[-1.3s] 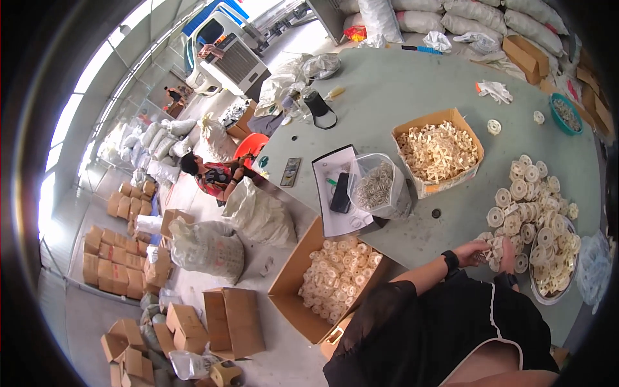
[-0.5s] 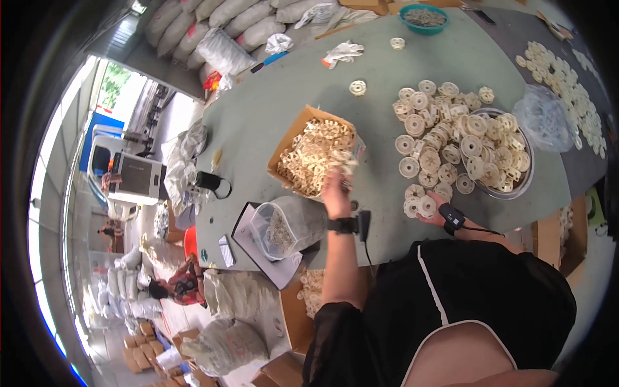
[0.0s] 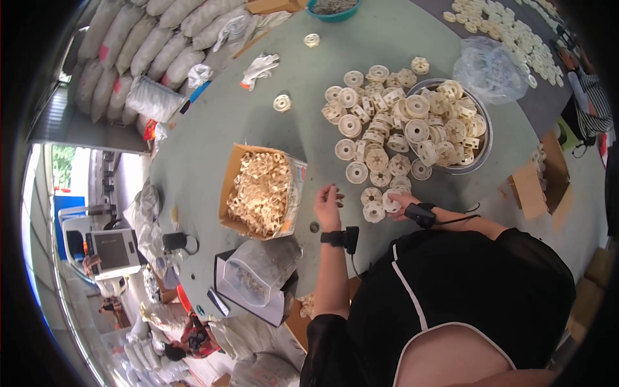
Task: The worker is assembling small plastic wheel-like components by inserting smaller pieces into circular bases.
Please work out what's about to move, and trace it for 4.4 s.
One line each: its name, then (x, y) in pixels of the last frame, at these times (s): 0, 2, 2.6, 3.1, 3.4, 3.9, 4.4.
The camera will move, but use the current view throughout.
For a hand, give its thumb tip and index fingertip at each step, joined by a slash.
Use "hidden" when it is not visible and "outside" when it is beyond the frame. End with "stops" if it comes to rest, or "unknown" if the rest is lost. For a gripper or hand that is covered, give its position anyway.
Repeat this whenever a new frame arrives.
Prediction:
cream plastic wheel: (392, 201) (381, 211) (384, 208) (393, 211) stops
left hand: (328, 187)/(328, 184) (377, 224)/(380, 220) (382, 214)/(371, 208) (392, 218)/(385, 215) (390, 219)/(381, 210) stops
right hand: (390, 195)/(389, 202) (378, 200)/(369, 200) (384, 200)/(379, 194) (393, 190)/(382, 193) (388, 196)/(377, 210) stops

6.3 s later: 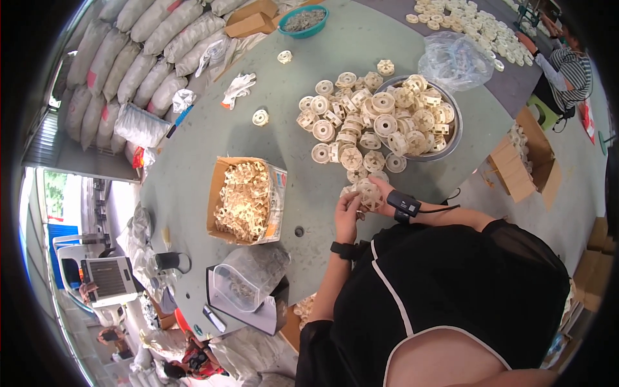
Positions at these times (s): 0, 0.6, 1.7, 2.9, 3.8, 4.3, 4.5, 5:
cream plastic wheel: hidden hidden hidden (352, 208) (342, 211) (295, 238) stops
cream plastic wheel: (368, 194) (365, 203) (353, 231) (372, 186) (360, 199) (338, 223) (313, 237) (313, 237)
left hand: (363, 199)/(361, 194) (362, 216)/(359, 213) (355, 239)/(342, 225) (250, 199)/(230, 185) (348, 212)/(335, 194) (337, 223)/(329, 211) (336, 207)/(323, 197) (381, 204)/(364, 187)
right hand: (369, 176)/(358, 186) (365, 186)/(355, 198) (350, 216)/(344, 228) (373, 175)/(368, 183) (376, 182)/(372, 191) (382, 186)/(379, 194) (384, 188)/(380, 194) (376, 197)/(372, 194)

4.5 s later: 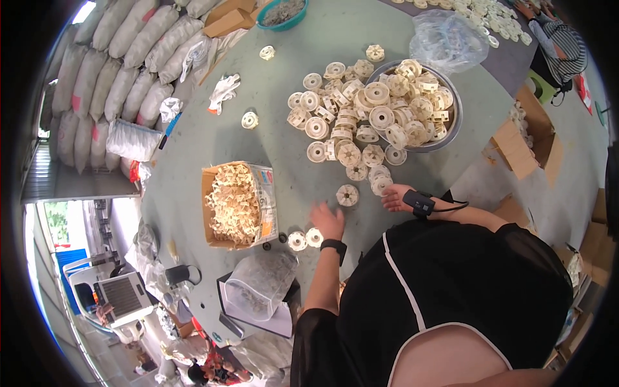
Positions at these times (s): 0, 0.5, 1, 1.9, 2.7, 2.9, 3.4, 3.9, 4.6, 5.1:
cream plastic wheel: (381, 186) (379, 198) (400, 194) (395, 191) (405, 194) (396, 194) (378, 215) (358, 230) (338, 235) (338, 235)
left hand: (339, 211)/(324, 202) (385, 207)/(366, 190) (400, 198)/(393, 185) (407, 197)/(399, 192) (408, 197)/(398, 189) (404, 197)/(395, 189) (374, 219)/(373, 217) (347, 241)/(350, 239) (244, 225)/(246, 224) (231, 217)/(224, 224)
right hand: (386, 188)/(383, 193) (379, 201)/(375, 196) (395, 181)/(387, 191) (402, 178)/(396, 182) (403, 177)/(401, 192) (399, 173)/(396, 184) (371, 200)/(375, 203) (346, 217)/(349, 234) (349, 213)/(350, 209) (374, 187)/(374, 186)

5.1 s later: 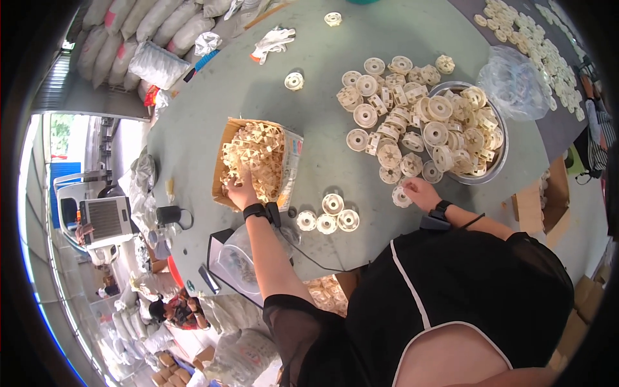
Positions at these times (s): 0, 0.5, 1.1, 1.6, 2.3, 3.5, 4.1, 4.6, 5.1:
cream plastic wheel: (401, 196) (401, 199) (391, 204) (376, 218) (356, 236) stops
cream plastic wheel: (410, 187) (410, 187) (410, 187) (410, 187) (366, 199) (363, 209) stops
cream plastic wheel: (432, 171) (432, 171) (432, 171) (432, 170) (422, 184) (387, 206) stops
cream plastic wheel: (390, 173) (390, 173) (390, 173) (390, 173) (390, 173) (422, 192) (422, 195) (419, 196) (421, 204)
left hand: (247, 172)/(236, 177) (282, 236)/(277, 233) (370, 224)/(361, 214) (375, 211)/(369, 201) (398, 203)/(397, 189) (425, 196)/(414, 186) (427, 200)/(418, 196) (409, 203)/(411, 194) (247, 294)/(243, 292)
right hand: (405, 191)/(404, 189) (407, 210)/(399, 193) (399, 207)/(395, 192) (431, 190)/(429, 181) (434, 192)/(428, 182) (428, 176)/(417, 186) (426, 178)/(416, 188) (425, 182)/(415, 186) (422, 190)/(416, 196)

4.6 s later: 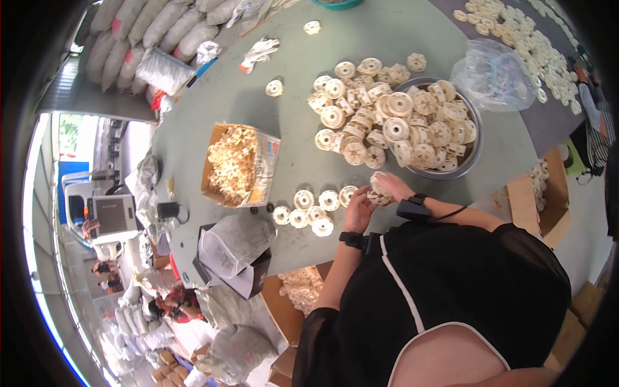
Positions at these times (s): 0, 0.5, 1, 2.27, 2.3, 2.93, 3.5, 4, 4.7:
cream plastic wheel: (380, 190) (387, 197) (372, 208) (378, 187) (378, 188) hidden hidden hidden hidden
cream plastic wheel: (354, 153) (354, 153) (354, 153) (360, 146) (356, 146) (378, 185) (392, 205) stops
left hand: (364, 195)/(368, 186) (214, 267)/(212, 265) (369, 221)/(357, 203) (359, 166)/(351, 147) (361, 163)/(353, 142) (379, 192)/(362, 172) (376, 223)/(371, 213) (388, 225)/(377, 215) (384, 218)/(385, 210)
right hand: (378, 174)/(372, 179) (379, 183)/(376, 190) (366, 192)/(359, 203) (374, 174)/(372, 180) (376, 175)/(375, 179) (379, 188)/(378, 188) (391, 218)/(386, 210) (396, 221)/(397, 218) (385, 210)/(382, 201)

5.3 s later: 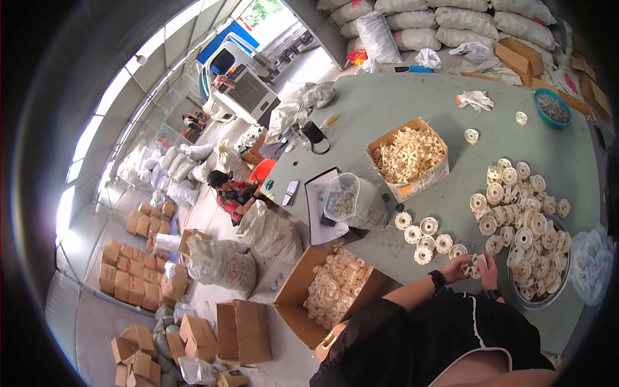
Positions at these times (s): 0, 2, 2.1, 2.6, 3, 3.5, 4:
cream plastic wheel: (474, 266) (481, 250) (481, 249) (484, 242) hidden hidden hidden
cream plastic wheel: hidden (485, 196) (485, 196) (486, 190) (484, 209) (482, 244) (479, 244)
cream plastic wheel: (487, 224) (487, 224) (487, 224) (487, 224) (484, 208) stops
left hand: (468, 257)/(474, 257) (418, 146)/(413, 140) (412, 148)/(401, 141) (486, 194)/(483, 185) (485, 213)/(485, 202) (483, 242)/(486, 231) (479, 242)/(478, 231)
right hand: (481, 261)/(481, 252) (483, 241)/(481, 240) (483, 241)/(482, 240) (491, 240)/(489, 237) (494, 223)/(487, 223) (490, 229)/(480, 237) (487, 230)/(476, 239)

